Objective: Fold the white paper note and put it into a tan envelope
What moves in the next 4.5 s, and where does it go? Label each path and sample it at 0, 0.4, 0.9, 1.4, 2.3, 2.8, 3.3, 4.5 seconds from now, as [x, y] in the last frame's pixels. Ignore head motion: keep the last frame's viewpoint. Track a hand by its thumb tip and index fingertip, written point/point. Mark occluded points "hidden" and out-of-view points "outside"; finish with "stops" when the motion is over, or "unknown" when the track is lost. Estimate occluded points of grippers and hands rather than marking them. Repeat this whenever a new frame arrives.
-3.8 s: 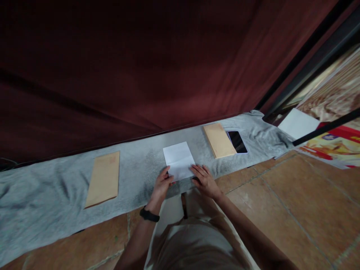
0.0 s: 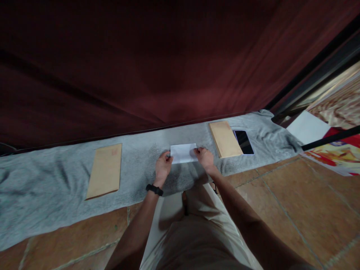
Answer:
white paper note: [184, 154] [184, 153] [183, 153] [183, 153] [186, 146] [186, 159] [184, 164] [185, 164]
left hand: [171, 158]/[170, 153] [171, 157]/[171, 153] [171, 156]/[169, 152] [172, 157]/[170, 153] [171, 152]/[167, 147] [173, 155]/[169, 147] [172, 161]/[169, 154] [178, 169]/[174, 159]
right hand: [195, 151]/[197, 154] [194, 149]/[198, 153] [194, 148]/[198, 151] [196, 148]/[198, 149] [198, 153]/[199, 144] [200, 150]/[201, 142] [193, 161]/[189, 153] [195, 162]/[197, 153]

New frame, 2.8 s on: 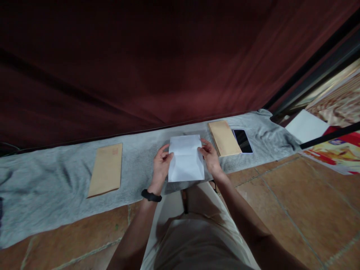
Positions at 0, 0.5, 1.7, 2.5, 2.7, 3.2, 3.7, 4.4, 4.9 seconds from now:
white paper note: [186, 157] [183, 163] [185, 163] [182, 159] [177, 155] [176, 161] stops
left hand: [173, 154]/[169, 146] [172, 160]/[169, 153] [178, 168]/[174, 158] [173, 161]/[170, 162] [173, 167]/[170, 170] [175, 176]/[175, 178] [180, 167]/[175, 156] [177, 170]/[176, 159] [177, 171]/[177, 159]
right hand: [199, 149]/[200, 141] [192, 159]/[188, 152] [195, 161]/[196, 152] [197, 155]/[197, 147] [194, 156]/[192, 148] [185, 164]/[182, 156] [178, 165]/[176, 155] [187, 163]/[187, 153] [184, 157]/[183, 148]

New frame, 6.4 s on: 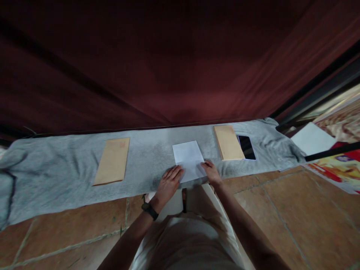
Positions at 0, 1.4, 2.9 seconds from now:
left hand: [176, 180]/[185, 171] [180, 178]/[182, 176] [178, 160]/[178, 163]
right hand: [200, 162]/[201, 166] [204, 174]/[200, 173] [200, 157]/[201, 160]

